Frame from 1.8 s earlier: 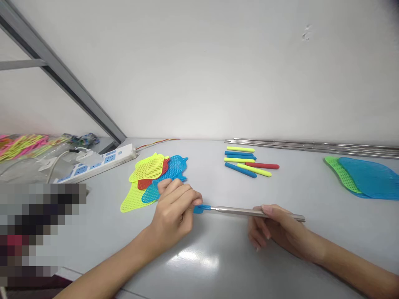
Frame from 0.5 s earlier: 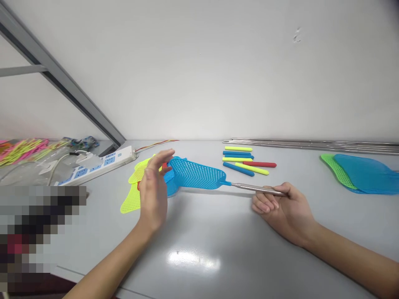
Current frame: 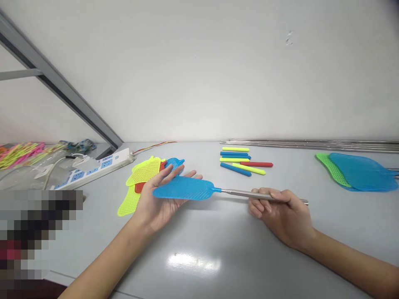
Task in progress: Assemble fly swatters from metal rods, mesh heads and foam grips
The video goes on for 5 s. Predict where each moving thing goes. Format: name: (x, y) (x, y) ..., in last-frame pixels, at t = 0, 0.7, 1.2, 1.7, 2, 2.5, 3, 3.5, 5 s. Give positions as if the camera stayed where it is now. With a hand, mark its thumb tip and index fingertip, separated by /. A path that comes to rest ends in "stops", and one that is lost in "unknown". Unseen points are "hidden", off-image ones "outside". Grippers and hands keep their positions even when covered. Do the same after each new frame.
blue mesh fly swatter with metal shaft: (188, 189) (181, 199) (183, 201) (184, 200) (195, 198) (201, 194) (197, 189) (193, 184) (185, 178)
blue foam grip: (236, 169) (236, 169) (236, 169) (236, 169) (236, 169) (236, 169) (236, 169) (236, 169) (261, 189)
left hand: (173, 166)/(184, 164) (181, 182)/(195, 167) (182, 186)/(200, 173) (184, 184)/(202, 176) (190, 186)/(201, 178) (195, 183)/(206, 178) (191, 179)/(197, 173) (187, 175)/(193, 168) (175, 166)/(186, 160)
right hand: (271, 194)/(279, 210) (268, 201)/(262, 241) (267, 200)/(261, 242) (267, 197)/(258, 239) (264, 182)/(258, 202) (264, 173)/(250, 172) (263, 172)/(245, 176) (247, 196)/(242, 182) (270, 171)/(265, 175)

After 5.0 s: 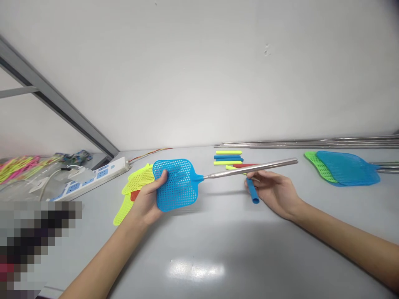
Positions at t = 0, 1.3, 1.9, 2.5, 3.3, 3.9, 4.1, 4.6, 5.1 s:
blue mesh fly swatter with metal shaft: (180, 184) (137, 172) (138, 173) (143, 176) (148, 174) (153, 175) (153, 176) (179, 170) (207, 193)
blue foam grip: (252, 190) (248, 168) (250, 169) (256, 176) (254, 175) (257, 175) (259, 177) (258, 177) (286, 165)
left hand: (169, 172)/(180, 166) (125, 161)/(140, 155) (125, 162)/(136, 159) (135, 165)/(138, 162) (141, 164)/(145, 162) (147, 165)/(150, 163) (148, 167)/(152, 165) (178, 163)/(180, 158) (210, 188)/(210, 179)
right hand: (260, 172)/(255, 176) (265, 175)/(263, 170) (266, 170)/(266, 170) (273, 170)/(266, 171) (271, 169)/(267, 171) (271, 168)/(271, 171) (271, 168)/(271, 172) (269, 168)/(264, 170) (296, 151)/(301, 151)

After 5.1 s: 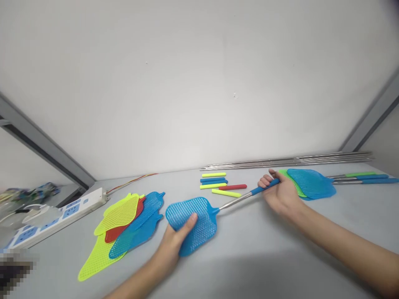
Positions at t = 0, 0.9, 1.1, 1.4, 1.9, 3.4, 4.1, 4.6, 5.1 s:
blue mesh fly swatter with metal shaft: (195, 223) (208, 236) (208, 236) (208, 236) (219, 244) outside outside outside outside
blue foam grip: (265, 186) (270, 193) (269, 193) (269, 195) (277, 184) (240, 257) (236, 264) (244, 238) (244, 246)
left hand: (197, 217)/(198, 206) (211, 232)/(211, 217) (210, 230)/(205, 215) (211, 231)/(204, 214) (204, 227)/(218, 225) (229, 256)/(218, 286) (231, 263)/(226, 293) (231, 264)/(225, 287) (234, 272)/(222, 289)
right hand: (272, 172)/(275, 172) (280, 173)/(290, 184) (279, 173)/(289, 186) (278, 177)/(287, 188) (281, 169)/(291, 177) (247, 208)/(262, 235) (244, 212)/(259, 241) (245, 184)/(260, 199) (246, 191)/(261, 207)

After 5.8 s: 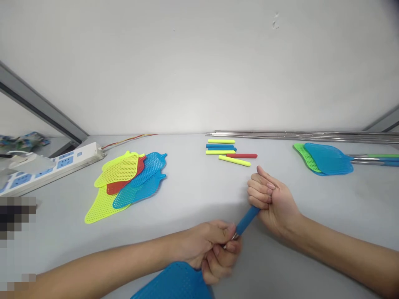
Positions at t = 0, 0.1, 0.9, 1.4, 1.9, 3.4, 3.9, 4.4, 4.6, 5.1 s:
blue mesh fly swatter with metal shaft: (178, 284) (174, 287) (163, 284) (179, 263) (169, 276) (169, 247) (168, 251) (160, 237) (165, 216) (263, 92)
blue foam grip: (249, 217) (249, 219) (247, 223) (263, 196) (254, 211) (253, 190) (248, 186) (250, 204) (248, 203) (327, 129)
left hand: (237, 226)/(231, 248) (238, 227)/(230, 249) (235, 219)/(249, 245) (232, 219)/(226, 236) (233, 232)/(224, 249) (220, 197)/(222, 231) (220, 199)/(213, 229) (218, 198)/(211, 232) (216, 190)/(223, 226) (223, 192)/(233, 222)
right hand: (259, 168)/(272, 190) (260, 170)/(272, 193) (252, 174)/(265, 189) (270, 161)/(287, 175) (265, 174)/(280, 189) (268, 156)/(281, 172) (256, 155)/(260, 173) (251, 206)/(249, 202) (241, 209)/(236, 208) (285, 133)/(278, 134)

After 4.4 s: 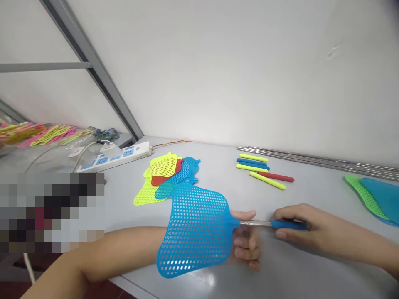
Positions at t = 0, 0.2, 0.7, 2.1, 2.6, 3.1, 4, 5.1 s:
blue mesh fly swatter with metal shaft: (198, 229) (201, 213) (316, 117) outside outside outside stops
blue foam grip: (290, 225) (288, 223) outside outside outside outside hidden hidden
left hand: (251, 210)/(244, 241) (249, 203)/(257, 240) (256, 207)/(266, 240) unknown
right hand: (286, 230)/(284, 225) (275, 229)/(268, 228) (335, 158)/(325, 158) outside outside unknown

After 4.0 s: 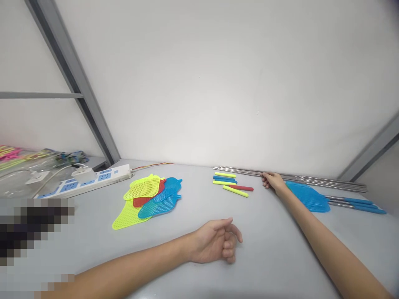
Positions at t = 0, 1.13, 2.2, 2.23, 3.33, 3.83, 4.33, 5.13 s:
long metal rod: (290, 177) hidden (302, 172) (302, 171) (303, 171) (286, 178) (277, 190) (275, 201)
left hand: (231, 218)/(240, 240) (233, 220)/(240, 240) (213, 195)/(231, 199) (213, 194)/(230, 198) (202, 185)/(203, 183) (202, 186)/(201, 189) (205, 189)/(204, 192) (209, 194)/(201, 196)

